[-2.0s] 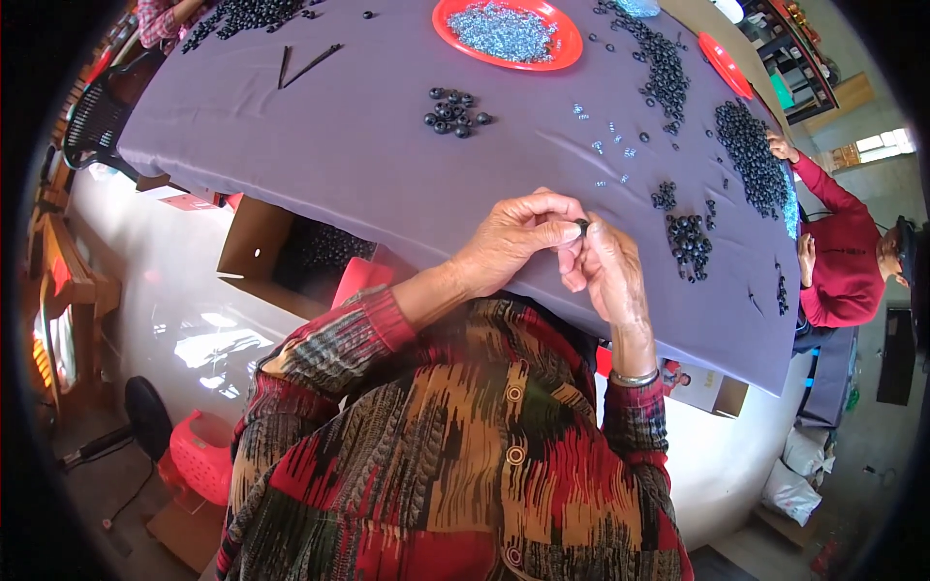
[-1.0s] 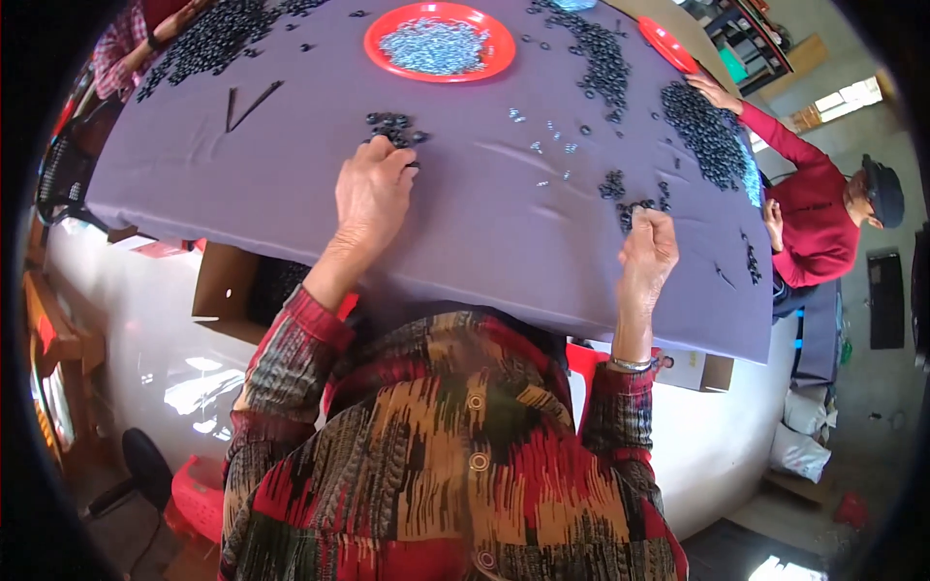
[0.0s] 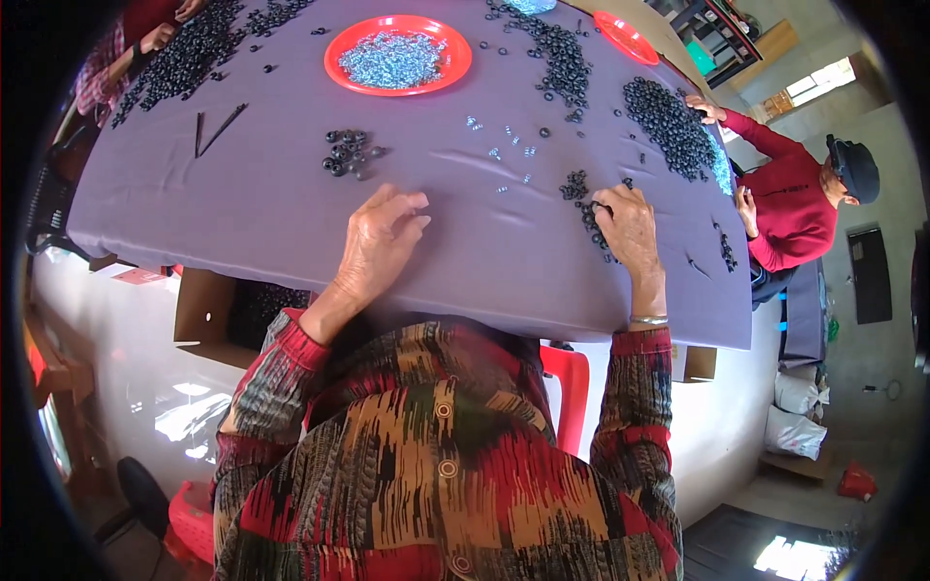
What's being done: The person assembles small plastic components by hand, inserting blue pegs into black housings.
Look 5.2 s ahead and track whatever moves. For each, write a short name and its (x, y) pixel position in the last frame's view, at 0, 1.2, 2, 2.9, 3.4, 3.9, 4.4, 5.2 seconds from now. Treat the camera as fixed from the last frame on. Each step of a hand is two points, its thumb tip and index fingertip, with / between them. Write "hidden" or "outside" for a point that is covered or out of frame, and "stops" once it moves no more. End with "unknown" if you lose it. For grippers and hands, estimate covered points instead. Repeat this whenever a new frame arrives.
black round housing: hidden (484, 226) (498, 229) (451, 225) (456, 228) (420, 201) (382, 172) (444, 220)
small blue peg: (501, 189) (501, 189) (501, 189) (504, 191) (466, 223) hidden hidden hidden
left hand: (419, 221)/(422, 203) (469, 219)/(476, 233) (465, 225)/(463, 209) (442, 223)/(454, 216) (446, 226)/(459, 219) (423, 212)/(433, 207) (370, 174)/(379, 166) (430, 215)/(443, 208)
right hand: (602, 207)/(598, 200) (478, 233)/(478, 218) (489, 238)/(499, 221) (511, 189)/(511, 180) (478, 217)/(477, 214) (435, 228)/(431, 207) (480, 208)/(477, 197) (469, 219)/(468, 201)

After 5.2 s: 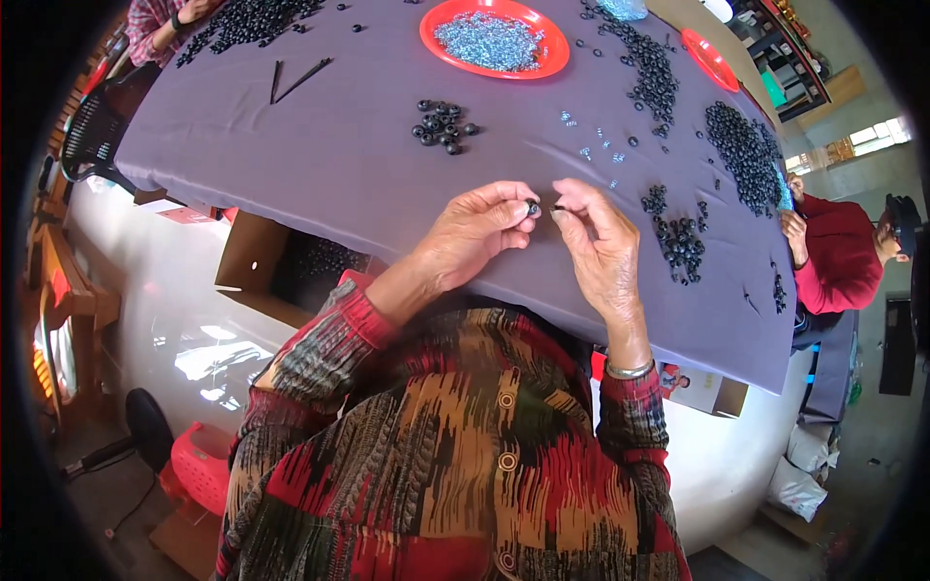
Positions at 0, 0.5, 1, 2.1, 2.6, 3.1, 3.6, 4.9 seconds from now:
black round housing: (532, 209) (545, 218) (546, 227) (552, 224) (482, 132) (485, 107) (502, 108) (502, 108)
left hand: (520, 202)/(533, 197) (530, 211)/(545, 206) (533, 222)/(550, 216) (541, 227)/(552, 219) (478, 141)/(480, 129) (482, 145)/(492, 124) (532, 233)/(542, 225) (528, 230)/(539, 227)
right hand: (559, 213)/(562, 195) (562, 225)/(565, 212) (558, 227)/(559, 215) (557, 211)/(535, 229) (586, 203)/(580, 232) (718, 244)/(717, 245) (665, 224)/(669, 222) (566, 235)/(565, 229)

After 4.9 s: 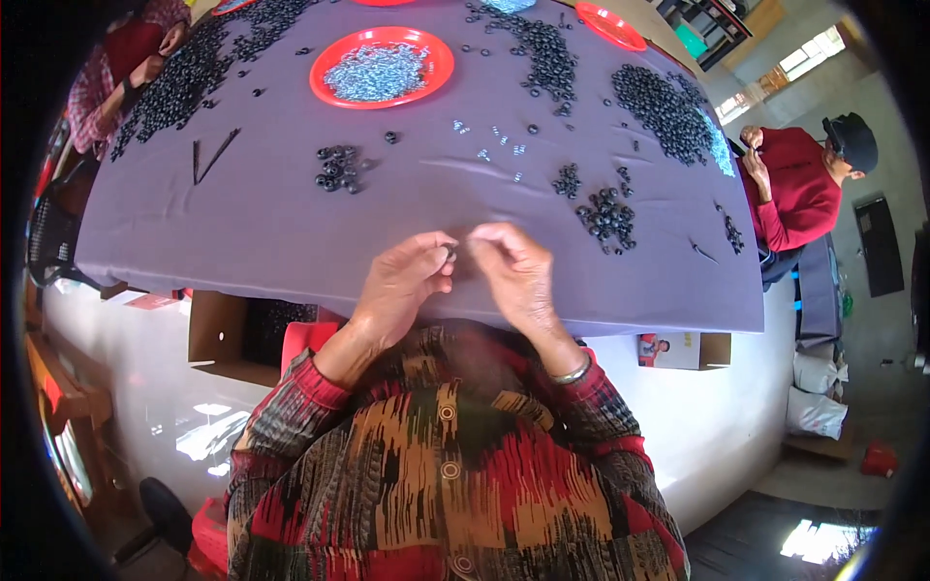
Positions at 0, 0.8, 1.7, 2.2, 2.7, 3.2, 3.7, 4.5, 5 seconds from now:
black round housing: (450, 254) (443, 227) hidden hidden (442, 213) (457, 224) (456, 225) (467, 226) (472, 231)
small black plunger: hidden hidden hidden hidden hidden hidden hidden (511, 214) (483, 229)
left hand: (439, 248)/(450, 242) (432, 225)/(441, 219) (427, 213)/(440, 209) (421, 207)/(432, 199) (434, 215)/(444, 205) (449, 224)/(459, 220) (450, 223)/(457, 221) (459, 228)/(469, 220) (464, 235)/(474, 222)
right hand: (480, 243)/(477, 237) (511, 182)/(514, 185) (449, 207)/(447, 201) (445, 223)/(440, 215) (518, 183)/(516, 167) (604, 170)/(603, 165) (588, 185)/(585, 180) (515, 220)/(516, 207) (492, 229)/(486, 218)

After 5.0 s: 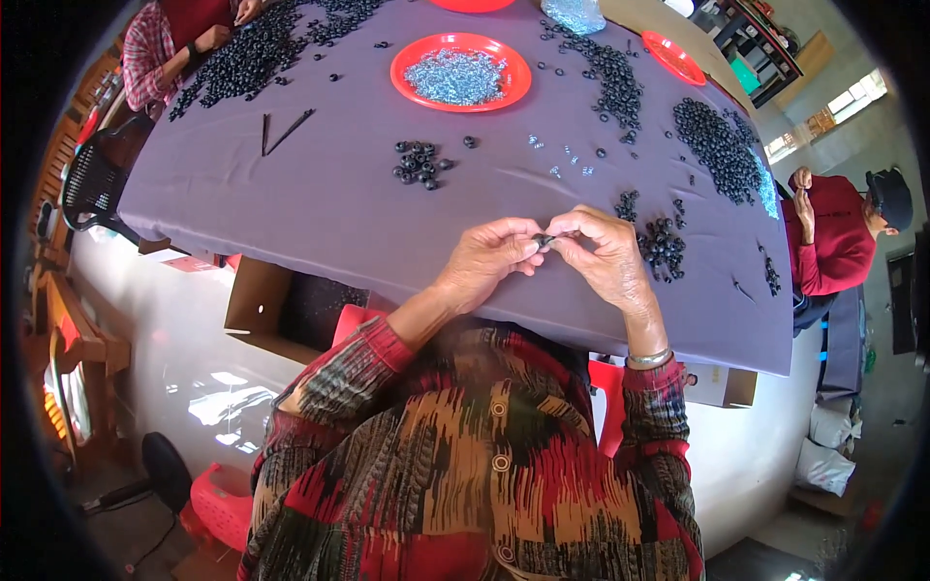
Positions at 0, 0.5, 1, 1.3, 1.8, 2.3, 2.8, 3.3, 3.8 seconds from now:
black round housing: (602, 153) (602, 153) (602, 153) (602, 153) (602, 153) (602, 153) (602, 153) (602, 149) (585, 212)
left hand: (532, 242)/(542, 232) (532, 242)/(541, 232) (533, 240)/(542, 228) (531, 248)/(539, 232) (533, 250)/(540, 237) (446, 183)/(447, 172) (480, 211)/(484, 193) (503, 231)/(506, 215) (520, 234)/(526, 213)
right hand: (559, 239)/(556, 228) (556, 238)/(552, 228) (565, 232)/(560, 223) (561, 225)/(537, 243) (545, 231)/(536, 251) (538, 260)/(541, 268) (669, 211)/(671, 207) (606, 151)/(603, 141) (594, 201)/(578, 204)

